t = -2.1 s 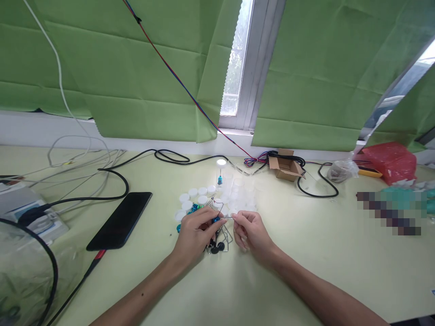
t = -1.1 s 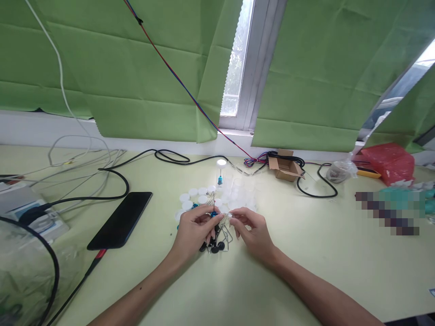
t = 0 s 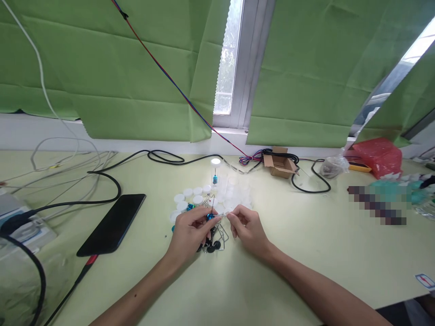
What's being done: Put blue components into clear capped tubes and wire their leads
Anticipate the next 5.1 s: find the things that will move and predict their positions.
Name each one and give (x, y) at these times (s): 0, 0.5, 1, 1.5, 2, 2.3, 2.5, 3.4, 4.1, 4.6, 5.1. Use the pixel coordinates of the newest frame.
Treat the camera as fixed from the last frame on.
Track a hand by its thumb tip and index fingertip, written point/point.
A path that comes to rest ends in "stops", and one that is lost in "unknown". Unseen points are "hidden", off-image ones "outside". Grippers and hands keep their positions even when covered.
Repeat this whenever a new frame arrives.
blue component with metal lead: (210, 216) (210, 216) (210, 216) (210, 215) (207, 212) (208, 209) (209, 207) (207, 207) (205, 208) (207, 211) (208, 212)
left hand: (220, 218)/(218, 221) (219, 218)/(217, 222) (220, 217)/(218, 222) (220, 217)/(217, 217) (218, 213)/(215, 211) (217, 211)/(216, 206) (216, 211)/(215, 202) (215, 209)/(209, 205) (211, 209)/(212, 209) stops
right hand: (228, 213)/(233, 225) (227, 213)/(235, 225) (227, 213)/(233, 225) (228, 214)/(232, 225) (229, 212)/(232, 223) (226, 216)/(228, 224) (226, 218)/(227, 225) (227, 222)/(225, 225) (220, 222)/(218, 224) (217, 226)/(212, 224) (213, 228)/(208, 229)

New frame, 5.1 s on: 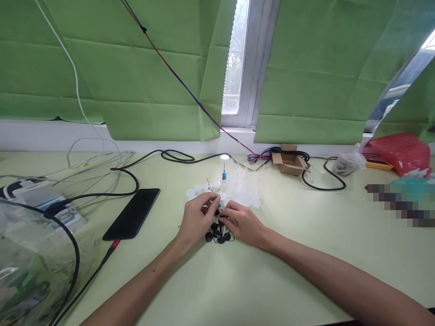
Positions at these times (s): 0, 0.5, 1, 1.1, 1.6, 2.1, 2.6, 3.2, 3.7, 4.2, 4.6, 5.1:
black thumb screw: (221, 216) (224, 210) (227, 208) (228, 207) (228, 206) stops
right hand: (222, 219)/(218, 220) (230, 208)/(225, 211) (232, 207)/(227, 208) (231, 208)/(226, 208) (229, 211)/(222, 207) (230, 208)/(226, 204) stops

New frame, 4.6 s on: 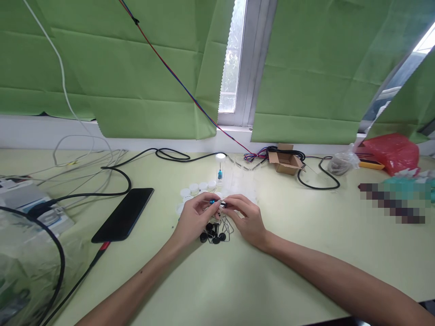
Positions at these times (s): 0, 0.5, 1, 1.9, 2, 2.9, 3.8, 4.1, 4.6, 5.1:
right hand: (225, 209)/(221, 204) (227, 208)/(222, 203) (227, 208)/(222, 204) (227, 208)/(223, 203) (227, 208)/(223, 203) (228, 204)/(227, 218) (227, 207)/(223, 205) (225, 210)/(224, 203) (226, 210)/(223, 205) (226, 208)/(224, 207)

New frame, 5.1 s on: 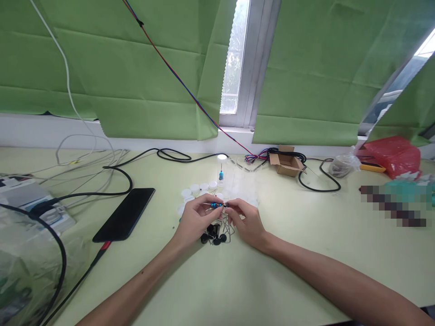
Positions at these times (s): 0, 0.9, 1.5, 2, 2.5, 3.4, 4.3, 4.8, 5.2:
left hand: (227, 207)/(224, 204) (228, 210)/(225, 208) (226, 205)/(222, 203) (225, 207)/(223, 204) (227, 209)/(225, 206) (224, 207)/(223, 204) (223, 204)/(225, 204) (218, 197)/(222, 204) (218, 197)/(221, 205)
right hand: (227, 209)/(225, 208) (230, 205)/(233, 223) (226, 211)/(226, 205) (226, 210)/(226, 209) (228, 207)/(227, 216) (229, 206)/(226, 208) stops

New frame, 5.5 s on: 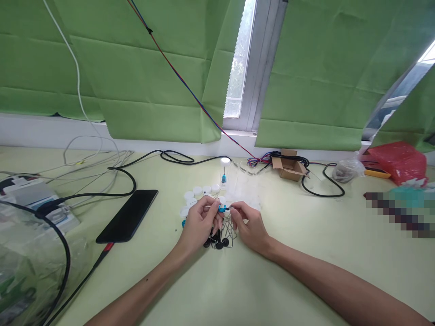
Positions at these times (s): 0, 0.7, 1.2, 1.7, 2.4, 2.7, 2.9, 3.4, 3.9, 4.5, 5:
right hand: (232, 210)/(229, 213) (229, 213)/(229, 204) (228, 214)/(228, 209) (229, 212)/(230, 219) (231, 211)/(230, 214) (228, 215)/(229, 206) (229, 214)/(229, 208) (230, 212)/(230, 216) (233, 208)/(237, 224) (229, 214)/(228, 207) (229, 214)/(230, 213)

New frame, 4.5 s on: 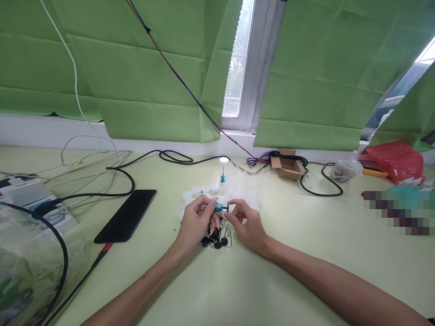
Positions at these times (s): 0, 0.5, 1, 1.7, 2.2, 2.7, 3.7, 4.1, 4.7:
right hand: (227, 214)/(227, 206) (227, 213)/(228, 213) (230, 210)/(233, 221) (227, 214)/(227, 207) (228, 213)/(228, 212) (231, 209)/(233, 224) (227, 215)/(227, 210) (229, 213)/(227, 211) (229, 212)/(227, 205)

